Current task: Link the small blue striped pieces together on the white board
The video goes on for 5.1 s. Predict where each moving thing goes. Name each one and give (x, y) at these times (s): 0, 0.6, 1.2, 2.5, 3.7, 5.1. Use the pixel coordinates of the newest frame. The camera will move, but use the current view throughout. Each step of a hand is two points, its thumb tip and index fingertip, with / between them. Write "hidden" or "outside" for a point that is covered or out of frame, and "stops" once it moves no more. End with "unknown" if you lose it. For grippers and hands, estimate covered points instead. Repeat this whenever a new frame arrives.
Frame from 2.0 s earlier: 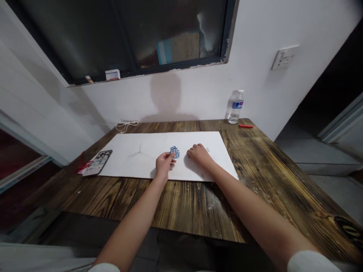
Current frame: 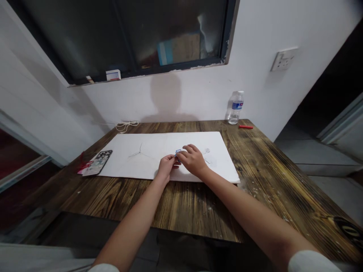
left hand: (179, 155)/(177, 158) (173, 152)/(171, 153) (176, 153)/(173, 155) (176, 153)/(174, 154) (179, 153)/(176, 155) (175, 152)/(173, 154)
right hand: (179, 156)/(177, 155) (180, 152)/(173, 146) (199, 153)/(198, 153) (187, 150)/(186, 148) (205, 151)/(209, 150) (185, 153)/(182, 151)

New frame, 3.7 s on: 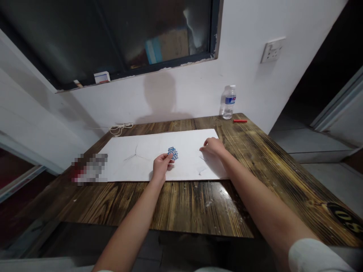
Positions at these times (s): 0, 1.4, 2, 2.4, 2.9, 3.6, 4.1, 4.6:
right hand: (200, 149)/(205, 147) (179, 153)/(176, 151) (207, 159)/(201, 153) (206, 158)/(203, 153) (191, 147)/(190, 147) (177, 154)/(173, 155) (206, 156)/(202, 151) (203, 155)/(203, 152)

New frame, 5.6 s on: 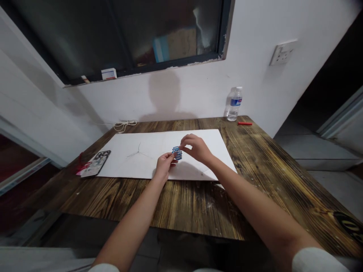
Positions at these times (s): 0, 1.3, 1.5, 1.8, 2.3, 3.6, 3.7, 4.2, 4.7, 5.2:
right hand: (180, 148)/(180, 149) (210, 159)/(209, 153) (213, 163)/(210, 156) (212, 161)/(210, 157) (207, 155)/(206, 154) (185, 152)/(181, 152) (193, 149)/(191, 150) (210, 164)/(207, 160) (192, 152)/(191, 150) (181, 153)/(177, 157)

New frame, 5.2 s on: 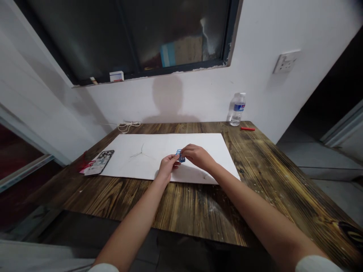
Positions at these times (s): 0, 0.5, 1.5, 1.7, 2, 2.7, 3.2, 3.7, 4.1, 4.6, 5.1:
bunch of small blue striped pieces: (181, 156) (179, 154) (180, 155) (180, 155) (181, 156) (180, 154) (180, 155) (186, 162) (188, 163) (192, 159) (203, 152)
left hand: (180, 155)/(178, 157) (179, 154)/(177, 155) (180, 154)/(177, 155) (180, 155)/(178, 156) (181, 155)/(179, 157) (179, 154)/(177, 157) (178, 155)/(177, 157) (183, 161)/(183, 162) (186, 163)/(184, 165) (184, 159)/(180, 162) (202, 152)/(197, 153)
right hand: (184, 155)/(180, 159) (185, 154)/(179, 154) (208, 174)/(205, 171) (199, 165)/(196, 164) (186, 156)/(185, 157) (184, 155)/(181, 154) (183, 157)/(183, 153) (188, 163)/(188, 163) (189, 165)/(193, 166) (203, 158)/(206, 158) (210, 152)/(210, 151)

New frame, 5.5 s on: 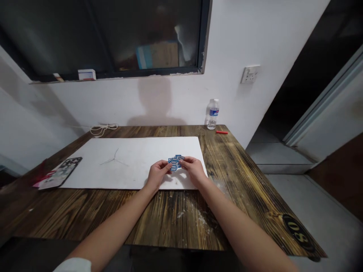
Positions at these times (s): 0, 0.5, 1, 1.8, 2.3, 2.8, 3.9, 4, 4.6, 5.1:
bunch of small blue striped pieces: (175, 163) (173, 163) (174, 163) (173, 163) (173, 165) (172, 167) (172, 165) (172, 166) (168, 166) (166, 165)
left hand: (172, 164)/(170, 164) (171, 163)/(169, 163) (173, 165)/(169, 160) (171, 163)/(170, 162) (169, 163)/(170, 161) (171, 168)/(171, 165) (172, 165)/(170, 167) (171, 166)/(168, 165) (173, 179)/(174, 165) (170, 166)/(170, 156)
right hand: (179, 161)/(180, 159) (176, 163)/(174, 160) (173, 166)/(172, 164) (175, 165)/(179, 166) (177, 163)/(179, 161) (172, 169)/(175, 165) (174, 164)/(177, 159) (175, 165)/(178, 158) (175, 173)/(171, 165) (175, 173)/(172, 172)

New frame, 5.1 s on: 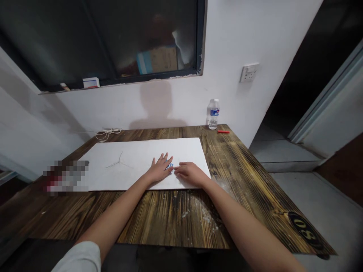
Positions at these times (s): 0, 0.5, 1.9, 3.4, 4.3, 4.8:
bunch of small blue striped pieces: (170, 166) (160, 164) (168, 163) (170, 162) (173, 160) (171, 163)
left hand: (173, 167)/(173, 157) (161, 182)/(163, 168) (166, 167)/(167, 161) (162, 181)/(167, 177) (174, 165)/(176, 164) (173, 159)/(177, 155)
right hand: (179, 174)/(175, 173) (176, 182)/(171, 175) (174, 179)/(169, 178) (180, 168)/(176, 166) (184, 164)/(180, 160) (177, 171)/(173, 168)

